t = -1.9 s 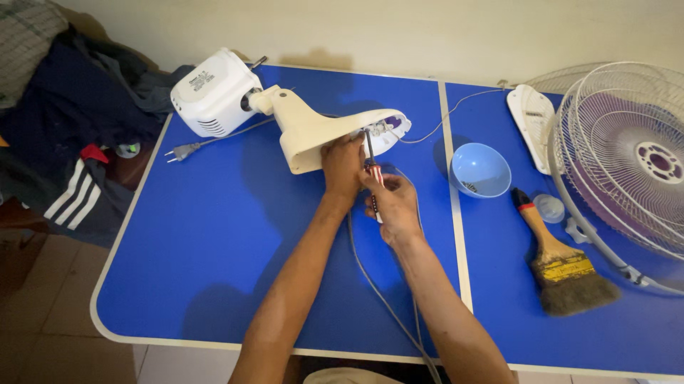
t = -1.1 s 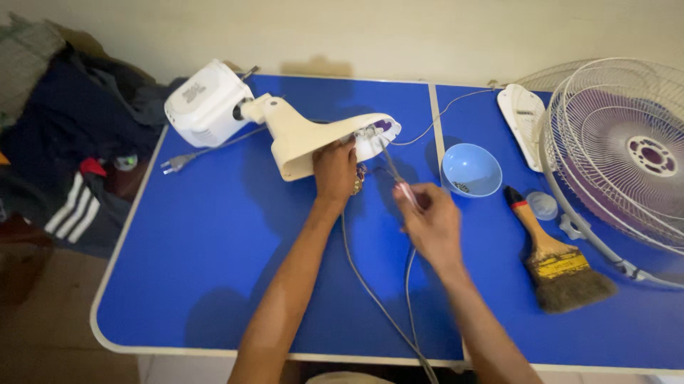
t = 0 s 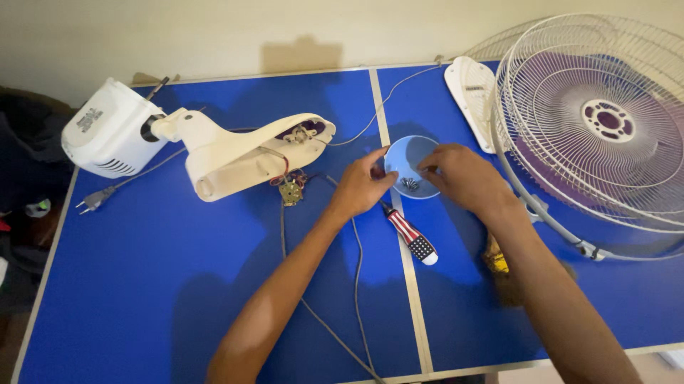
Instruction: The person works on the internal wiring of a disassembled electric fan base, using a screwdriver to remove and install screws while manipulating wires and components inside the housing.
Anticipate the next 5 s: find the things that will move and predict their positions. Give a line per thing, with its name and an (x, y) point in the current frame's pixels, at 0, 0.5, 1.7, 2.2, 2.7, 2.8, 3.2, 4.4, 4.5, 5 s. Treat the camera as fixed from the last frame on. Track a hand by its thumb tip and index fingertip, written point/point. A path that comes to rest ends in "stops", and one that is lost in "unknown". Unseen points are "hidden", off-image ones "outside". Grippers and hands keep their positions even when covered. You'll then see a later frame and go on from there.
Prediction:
flag-pattern screwdriver: (404, 228) (404, 228) (404, 228) (404, 228) (388, 215) (390, 215) (365, 210) (338, 188) (339, 188) (334, 184)
small metal screw: hidden hidden hidden (387, 153) (353, 158) (347, 158) (325, 161) (318, 142) stops
left hand: (396, 176)/(391, 148) (394, 179)/(393, 143) (395, 176)/(390, 143) (382, 150)/(390, 149) (315, 156)/(322, 155) (315, 157)/(323, 156) (316, 159)/(325, 160) (327, 154)/(328, 142) (330, 154)/(328, 140) (327, 153)/(322, 137)
right hand: (425, 176)/(420, 168) (422, 183)/(415, 180) (417, 187)/(418, 182) (390, 159)/(395, 150) (384, 234)/(399, 219) (386, 232)/(395, 218) (364, 230)/(368, 211) (333, 199)/(339, 188) (332, 197)/(338, 185) (327, 195)/(335, 180)

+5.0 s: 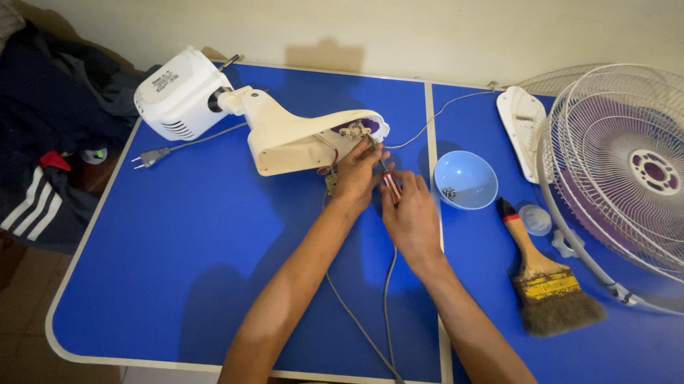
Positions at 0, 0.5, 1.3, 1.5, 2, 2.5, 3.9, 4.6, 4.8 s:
flag-pattern screwdriver: (388, 180) (388, 166) (393, 164) (391, 166) (388, 172) (392, 174) (388, 176) (393, 171) (389, 169)
left hand: (380, 150)/(375, 135) (376, 150)/(384, 141) (373, 128)/(370, 116) (357, 111)/(352, 90) (355, 135)/(346, 101) (376, 118)/(352, 102) stops
right hand: (385, 189)/(394, 175) (390, 172)/(398, 170) (395, 168)/(397, 169) (384, 171)/(401, 166) (384, 181)/(400, 182) (390, 180)/(402, 180) (389, 171)/(387, 179) stops

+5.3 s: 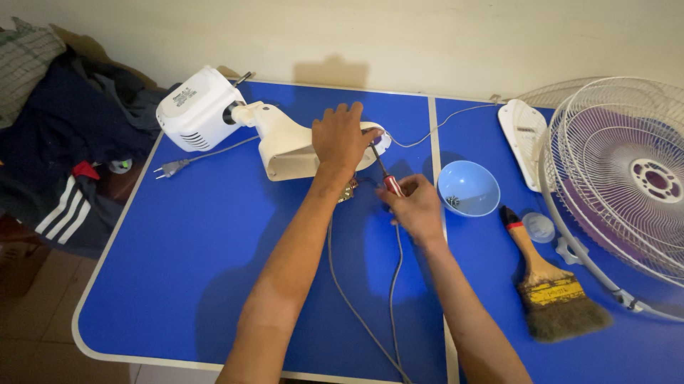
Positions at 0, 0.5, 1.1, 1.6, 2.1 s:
flag-pattern screwdriver: (390, 183) (393, 184) (410, 194) (432, 226) (457, 257)
left hand: (380, 133)/(356, 116) (379, 134)/(355, 118) (381, 142)/(363, 106) (351, 178)/(343, 171) (345, 196)/(333, 187)
right hand: (385, 186)/(394, 189) (387, 185)/(396, 181) (404, 192)/(409, 188) (428, 229)/(437, 221) (392, 217)/(400, 200)

